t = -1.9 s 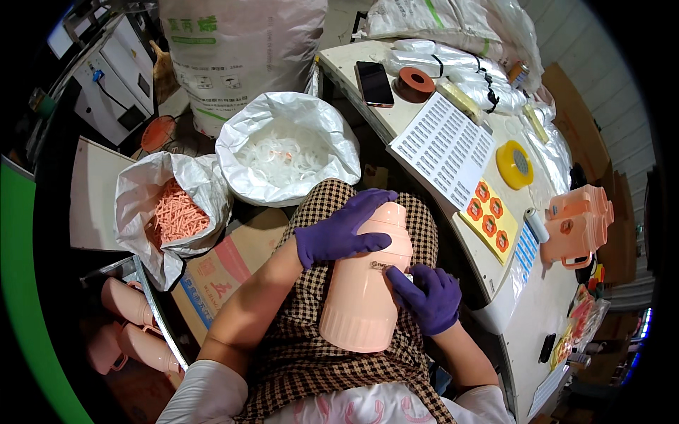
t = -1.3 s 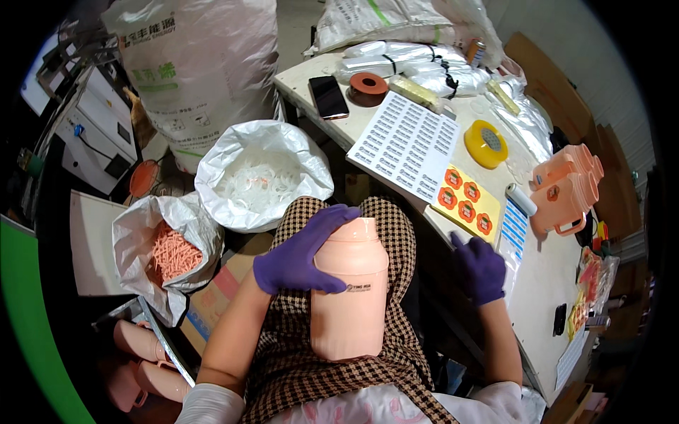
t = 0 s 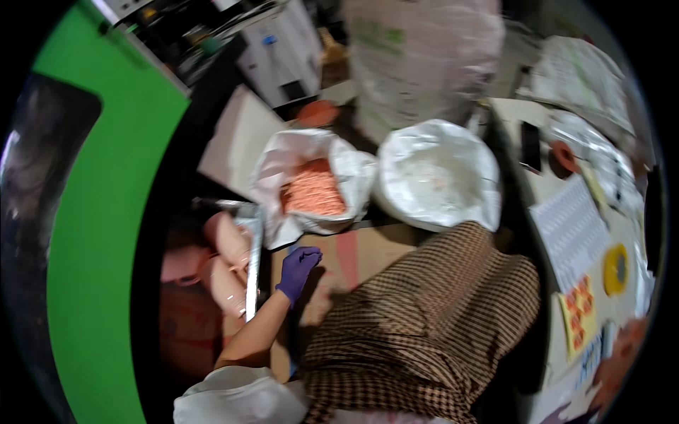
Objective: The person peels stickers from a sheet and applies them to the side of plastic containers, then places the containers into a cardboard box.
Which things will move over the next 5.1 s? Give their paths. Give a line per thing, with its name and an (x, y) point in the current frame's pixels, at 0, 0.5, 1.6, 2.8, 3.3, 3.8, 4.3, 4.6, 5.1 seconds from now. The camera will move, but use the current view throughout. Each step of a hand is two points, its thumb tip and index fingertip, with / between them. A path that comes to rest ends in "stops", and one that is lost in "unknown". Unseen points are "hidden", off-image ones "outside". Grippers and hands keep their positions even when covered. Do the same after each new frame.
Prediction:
pink plastic jug: (228, 238) (244, 245) (401, 269) (267, 159) (408, 240) (433, 253) (421, 247) (422, 248) (440, 251)
translucent sealing ring: hidden hidden hidden hidden hidden (437, 298) (430, 268) (433, 271) (438, 277)
left hand: (316, 257)/(318, 252) (253, 262)/(262, 273) (404, 311)/(411, 276) (249, 160)/(208, 145) (395, 257)/(388, 204) (427, 276)/(432, 234) (427, 291)/(441, 244) (434, 300)/(445, 251) (446, 310)/(451, 256)

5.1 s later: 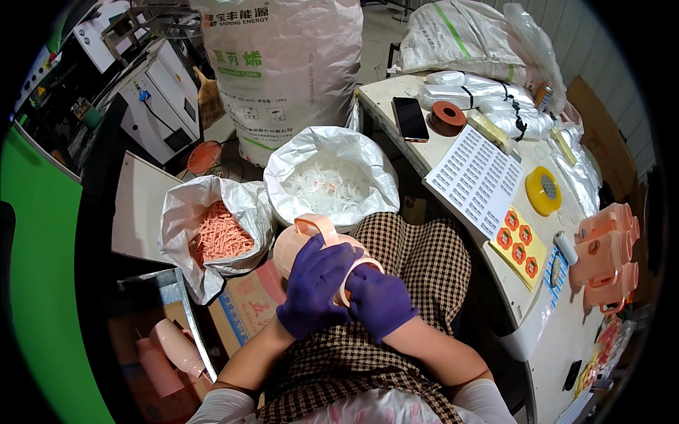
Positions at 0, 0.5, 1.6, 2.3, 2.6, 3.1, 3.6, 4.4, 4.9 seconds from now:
pink plastic jug: (320, 265) (325, 264) (302, 257) (356, 262) (374, 274) (384, 281) (386, 283) (376, 288) (395, 290)
blue barcode sticker: hidden hidden hidden hidden (548, 297) (441, 254) (435, 250) hidden hidden
left hand: (368, 308)/(354, 256) (358, 298)/(347, 248) (330, 287)/(314, 257) (344, 340)/(358, 345) (361, 323)/(384, 336) (374, 331)/(386, 345) (370, 349)/(390, 356) (390, 234)/(389, 214) (434, 228)/(440, 204)
right hand: (347, 297)/(345, 285) (364, 297)/(350, 284) (424, 269)/(435, 247) (546, 305)/(555, 296) (546, 306)/(551, 304) (453, 254)/(454, 251) (443, 243)/(444, 247) (433, 305)/(428, 296) (543, 272)/(553, 262)

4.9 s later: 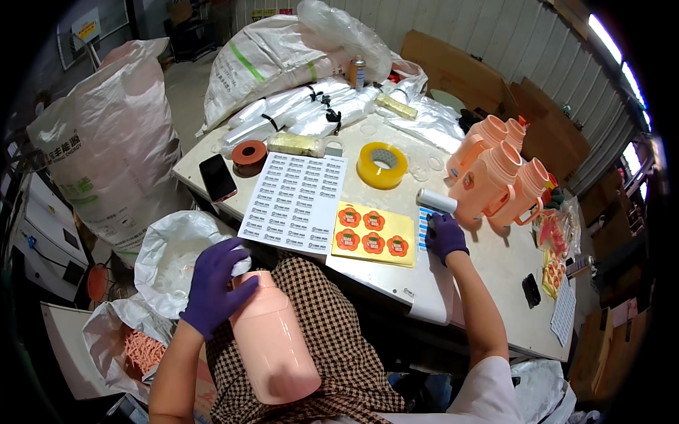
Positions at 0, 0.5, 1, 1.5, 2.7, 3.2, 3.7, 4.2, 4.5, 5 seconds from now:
pink plastic jug: (272, 339) (280, 343) (280, 343) (281, 343) (261, 359) (277, 351) (280, 349) (278, 349) (274, 351) (265, 351)
small knife with wrapped handle: (432, 227) (408, 237) hidden hidden (307, 372) hidden hidden hidden (314, 335) (308, 338)
orange flower sticker: (397, 246) (395, 243) (391, 226) (277, 339) (271, 369) hidden hidden hidden hidden hidden
left hand: (258, 278)/(252, 254) (368, 276)/(370, 247) (362, 272)/(372, 251) (256, 293)/(258, 269) (207, 306)/(227, 297) (264, 286)/(253, 291) (269, 285)/(261, 292) (268, 283)/(263, 281) (259, 300)/(260, 277) (266, 319)/(257, 278)
right hand: (429, 233)/(435, 218) (404, 239)/(405, 220) (396, 219)/(391, 209) (312, 358)/(296, 347) (309, 383)/(286, 374) (353, 278)/(351, 262) (317, 216)/(320, 213) (346, 179)/(343, 173) (309, 340)/(290, 329) (303, 349)/(282, 339)

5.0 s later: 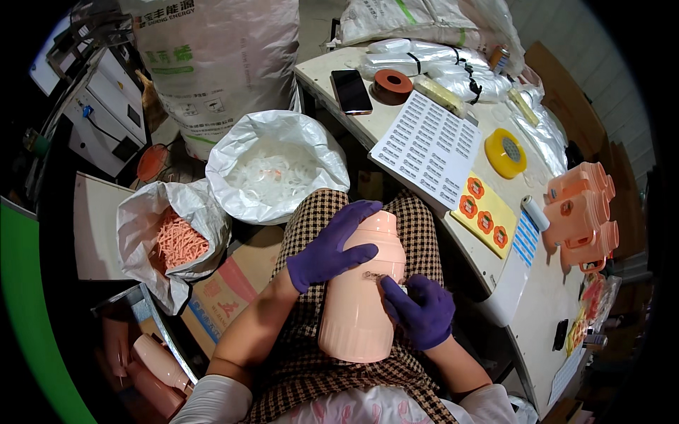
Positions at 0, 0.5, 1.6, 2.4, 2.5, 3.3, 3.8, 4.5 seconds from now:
pink plastic jug: (362, 288) (360, 288) (580, 271) stops
small knife with wrapped handle: (400, 288) hidden (515, 252) stops
left hand: (375, 253)/(377, 207) (363, 278)/(369, 209) (237, 385)/(244, 382) outside outside outside/(249, 418) outside outside/(235, 422)
right hand: (392, 298)/(386, 280) (430, 286)/(422, 265) (563, 279)/(567, 289) (541, 289)/(543, 287) (540, 289)/(542, 286) (537, 291)/(537, 288) stops

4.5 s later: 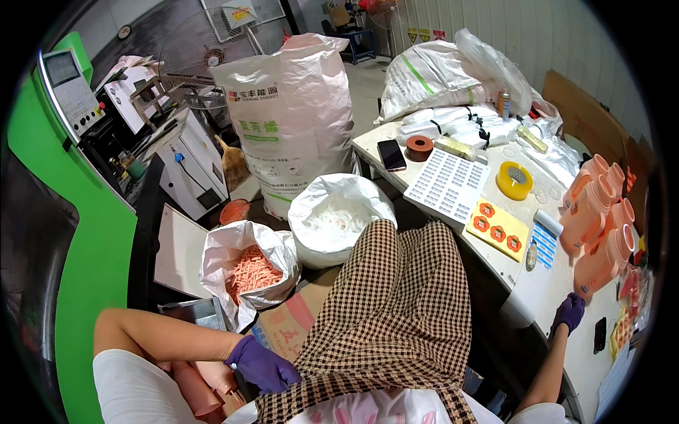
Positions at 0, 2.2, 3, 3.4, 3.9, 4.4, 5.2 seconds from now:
pink plastic jug: (215, 374) (206, 350) (325, 230) (333, 234) (250, 227) (376, 196) (380, 215)
bunch of translucent sealing rings: hidden hidden hidden hidden hidden (507, 164) (503, 196)
left hand: (283, 395)/(277, 387) (205, 383)/(210, 386) (359, 279)/(347, 251) (362, 286)/(356, 268) (224, 242)/(200, 230) (348, 288)/(339, 255) (352, 286)/(338, 243)
right hand: (571, 300)/(571, 298) (564, 267)/(562, 255) (361, 306)/(355, 278) (350, 311)/(349, 298) (415, 245)/(406, 221) (511, 180)/(514, 167) (544, 204)/(538, 190)

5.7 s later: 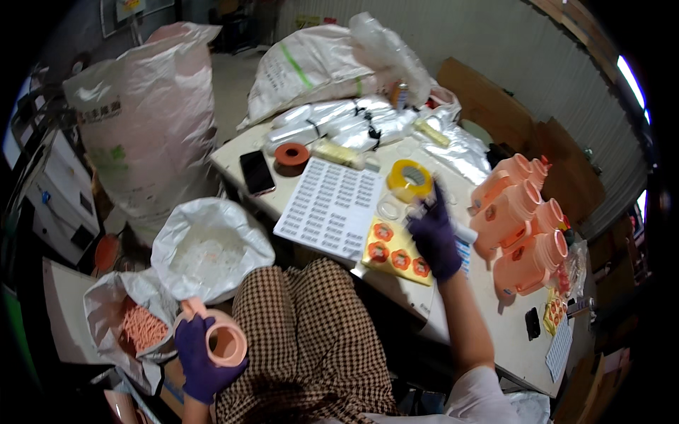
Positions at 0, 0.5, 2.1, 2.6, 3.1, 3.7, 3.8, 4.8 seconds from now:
pink plastic jug: (217, 337) (204, 343) (200, 335) (236, 317) (278, 325) (280, 323) (276, 323) (282, 323)
small knife with wrapped handle: (443, 277) (443, 277) (443, 277) (443, 277) (438, 292) hidden hidden hidden
roll of blue barcode labels: (465, 244) (465, 244) (465, 244) (465, 244) (465, 244) (455, 258) stops
left hand: (240, 352)/(210, 323) (232, 351)/(195, 324) (240, 351)/(220, 324) (269, 387)/(268, 371) (286, 390)/(308, 388) (287, 379)/(314, 388) (285, 386)/(300, 371) (283, 366)/(315, 379)
right hand: (409, 220)/(428, 181) (271, 356)/(266, 342) (229, 363)/(226, 348) (399, 309)/(408, 292) (434, 301)/(447, 279) (457, 251)/(463, 242) (451, 241)/(463, 220) (452, 219)/(456, 204)

